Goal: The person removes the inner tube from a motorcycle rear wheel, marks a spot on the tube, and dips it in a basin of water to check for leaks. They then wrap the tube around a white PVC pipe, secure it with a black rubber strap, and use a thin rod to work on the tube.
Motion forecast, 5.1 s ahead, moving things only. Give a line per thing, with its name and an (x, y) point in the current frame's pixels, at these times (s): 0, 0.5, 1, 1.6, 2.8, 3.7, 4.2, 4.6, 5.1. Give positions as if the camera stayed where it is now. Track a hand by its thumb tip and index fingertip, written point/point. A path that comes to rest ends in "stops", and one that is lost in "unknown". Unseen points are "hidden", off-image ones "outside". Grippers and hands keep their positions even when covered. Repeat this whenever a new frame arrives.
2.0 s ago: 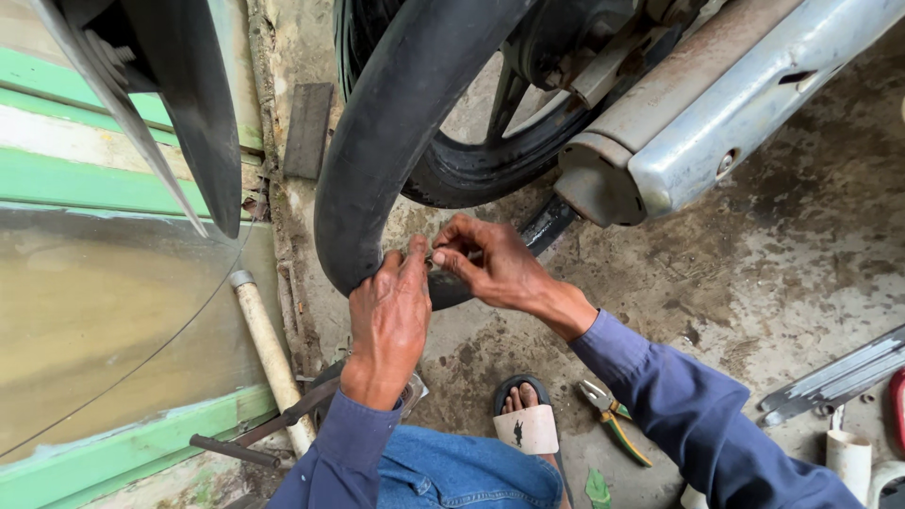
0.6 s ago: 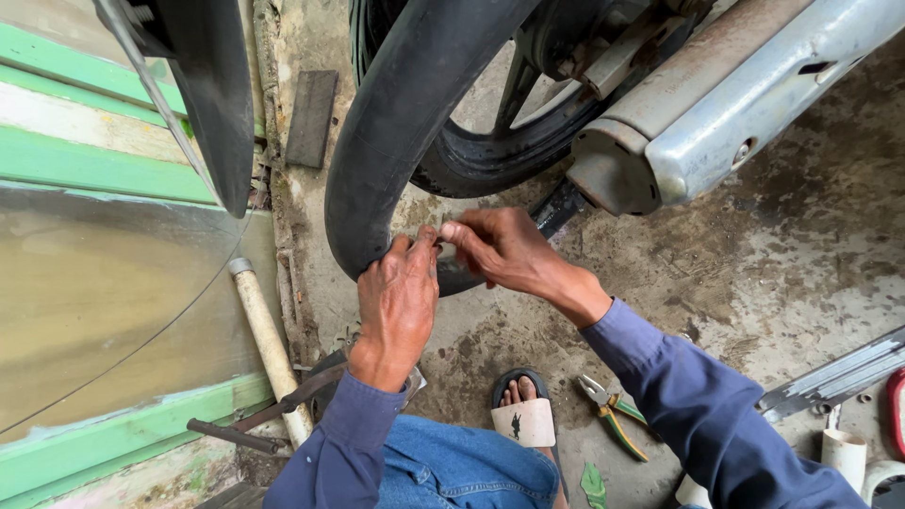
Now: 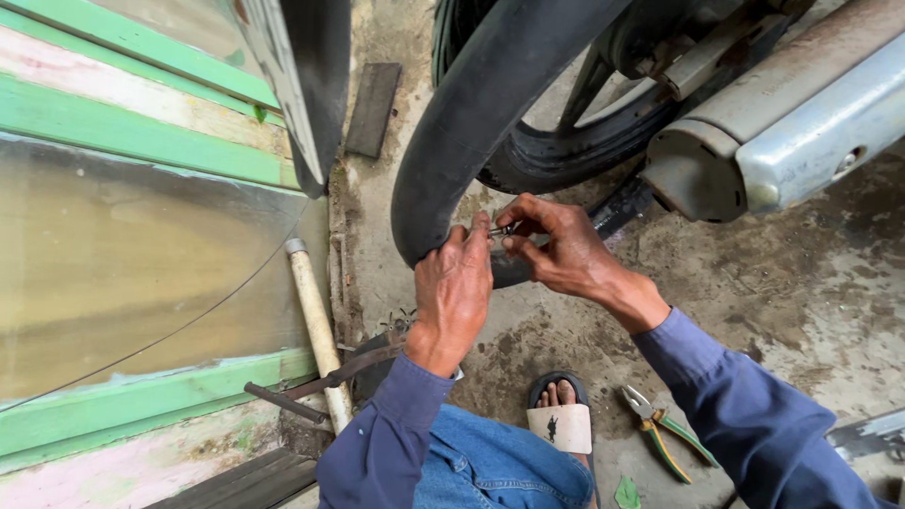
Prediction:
black rubber inner tube: (455, 127) (454, 127) (453, 130) (454, 130) (439, 145) (469, 105) (471, 101) (475, 100) (475, 109)
small metal valve tool: (505, 230) (500, 232) (490, 236) (505, 240) hidden (753, 404) stops
left hand: (484, 250)/(482, 216) (483, 258)/(477, 217) (479, 257)/(464, 204) (482, 264)/(466, 209) (491, 288)/(497, 232) (521, 273)/(525, 243) (500, 272)/(500, 268) (521, 262)/(522, 248) (541, 280)/(536, 261)
right hand: (508, 236)/(502, 222) (498, 239)/(495, 217) (497, 249)/(484, 227) (502, 250)/(490, 236) (762, 338)/(778, 352) outside outside outside (755, 234)/(723, 204)

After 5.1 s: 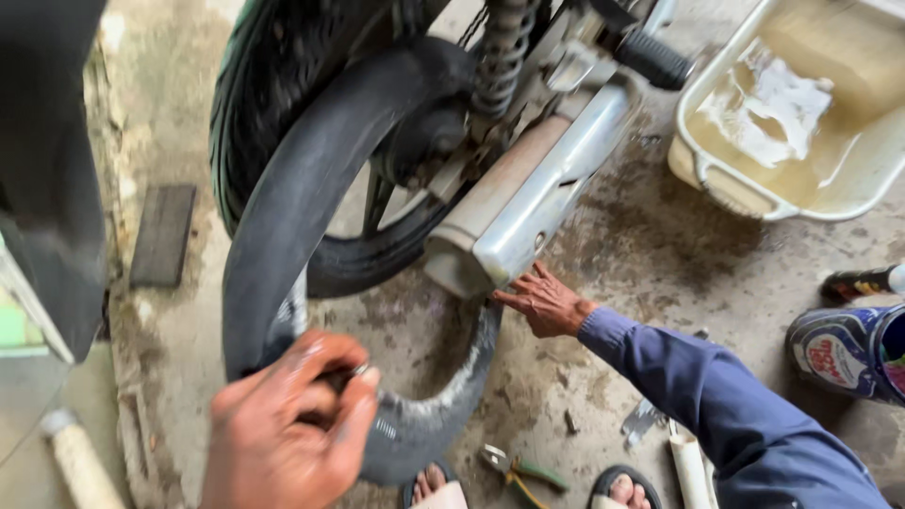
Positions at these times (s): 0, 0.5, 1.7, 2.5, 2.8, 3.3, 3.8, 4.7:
black rubber inner tube: (271, 247) (290, 251) (362, 382) (487, 367) (457, 375) (496, 220) (488, 217) (508, 240)
white plastic basin: (806, 106) (801, 114) (781, 136) stops
left hand: (363, 379)/(355, 363) (363, 367)/(353, 341) (354, 285)/(343, 273) (461, 461)/(455, 379) (424, 373)/(407, 348) (450, 180)/(411, 197) (407, 153)/(411, 146) (556, 291)/(490, 175)
right hand: (528, 290)/(503, 273) (745, 189)/(759, 205) (542, 421)/(511, 409) (583, 361)/(567, 345) (570, 392)/(558, 352) (588, 250)/(564, 236) (553, 265)/(539, 254) (585, 289)/(579, 242)

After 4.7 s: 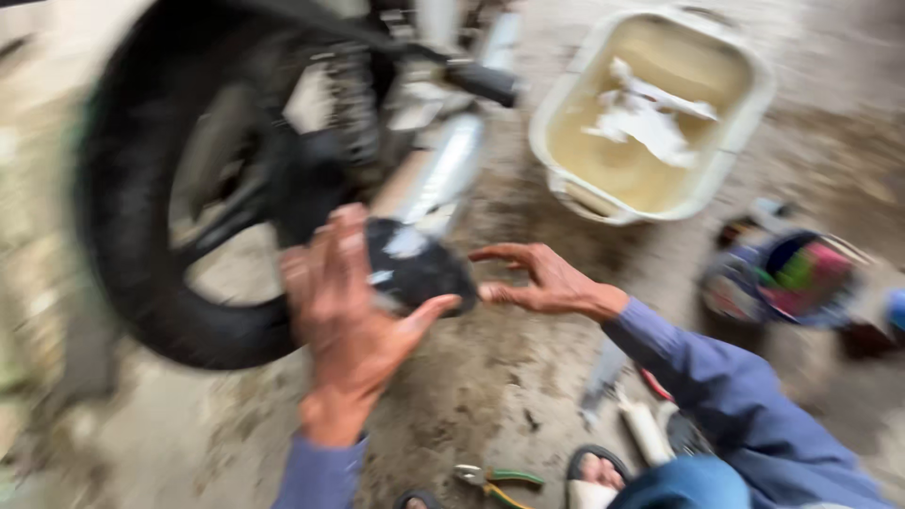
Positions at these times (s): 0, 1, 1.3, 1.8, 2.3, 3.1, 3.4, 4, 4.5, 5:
left hand: (446, 305)/(351, 219) (518, 333)/(517, 297) (551, 325)/(551, 289) (689, 345)/(651, 257) unknown
right hand: (488, 293)/(478, 251) outside outside outside unknown

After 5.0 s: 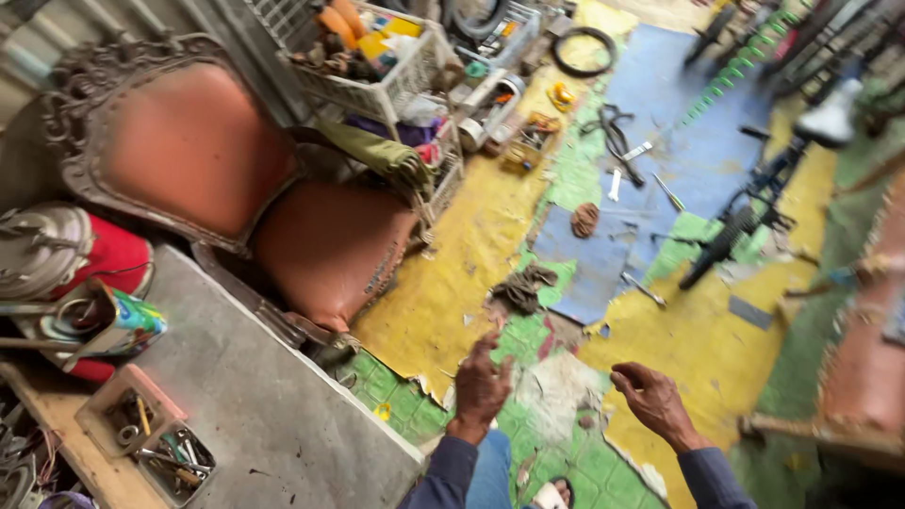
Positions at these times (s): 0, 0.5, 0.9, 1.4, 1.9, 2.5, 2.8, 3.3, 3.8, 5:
brown cloth rag: (328, 64) (328, 64) (328, 64) (328, 64) (272, 1) (233, 221) (208, 332) outside outside outside
left hand: (510, 360)/(498, 335) (406, 246)/(389, 232) (330, 193)/(313, 184) (298, 152)/(279, 147) (282, 135)/(254, 135) (200, 265)/(197, 268) (225, 372)/(209, 375) outside outside outside
right hand: (616, 378)/(617, 372) (476, 225)/(478, 218) (371, 99)/(367, 92) (326, 74)/(327, 62) outside (145, 139)/(151, 153) (78, 278)/(79, 300) outside outside outside

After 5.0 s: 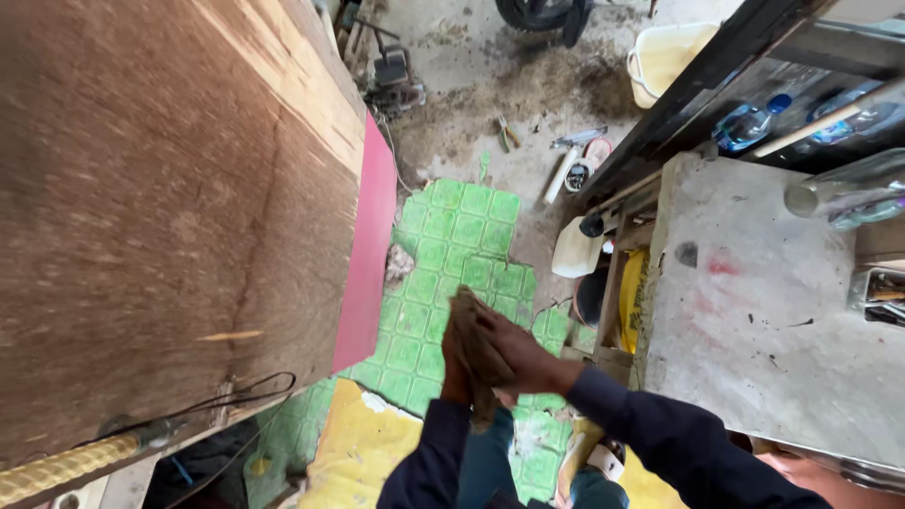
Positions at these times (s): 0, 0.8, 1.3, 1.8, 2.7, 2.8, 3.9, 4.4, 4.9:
brown cloth rag: (478, 351) (474, 300) (432, 348) (437, 355) (492, 148) (501, 113) outside outside (556, 69)
left hand: (451, 299)/(467, 279) (424, 309)/(454, 291) (402, 352)/(400, 323) (449, 327)/(430, 314) (476, 177)/(454, 139) (489, 148)/(467, 108) (559, 6)/outside (557, 27)/(556, 23) (547, 51)/(543, 55)
right hand: (480, 373)/(464, 309) (462, 277)/(448, 274) (410, 315)/(409, 311) (430, 329)/(415, 335) (468, 153)/(464, 134) (478, 122)/(473, 108) outside (561, 11)/(556, 18) (558, 101)/(554, 114)

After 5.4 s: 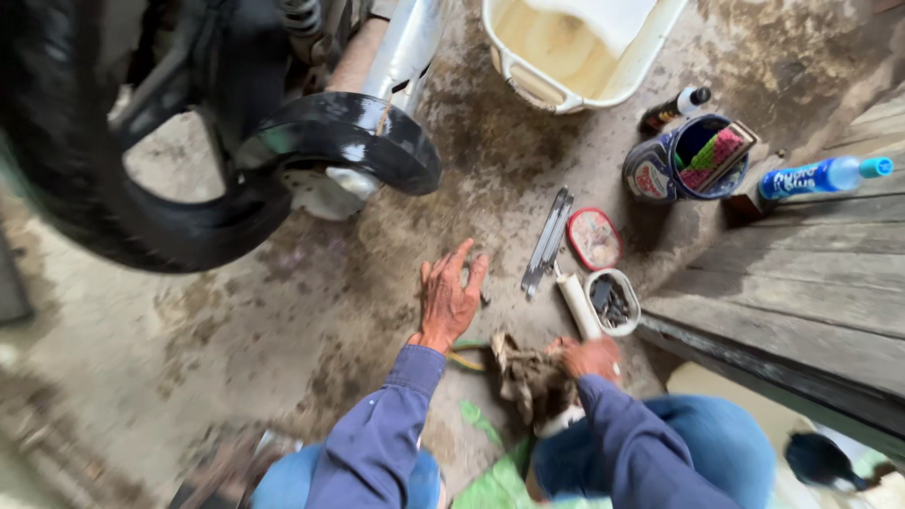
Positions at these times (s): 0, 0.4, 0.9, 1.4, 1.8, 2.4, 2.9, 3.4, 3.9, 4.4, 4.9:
black rubber inner tube: (346, 130) (346, 130) (346, 130) (346, 130) (349, 117) (381, 267) (401, 272) (405, 282) (417, 283) (425, 303) (425, 302)
short white PVC pipe: (580, 311) (585, 317) (574, 309) (446, 213) (396, 258) (397, 267) (425, 289) (417, 302) (427, 299) (444, 316) (444, 322)
left hand: (487, 253)/(473, 234) (517, 251)/(507, 241) (541, 283)/(525, 251) (435, 274)/(413, 207) (406, 307)/(382, 265) (342, 295)/(397, 288) (380, 275)/(426, 302) (397, 288)/(436, 310) (400, 286)/(444, 309) (427, 304)/(465, 313) (403, 304)/(480, 338)
right hand: (546, 329)/(588, 335) (566, 338)/(612, 338) (567, 335)/(596, 324) (468, 240)/(454, 194) (424, 143)/(418, 129) (455, 269)/(441, 266) (461, 275)/(452, 266) (445, 288)/(418, 251) (463, 301)/(434, 237) (481, 313)/(428, 272) (463, 298)/(440, 274)

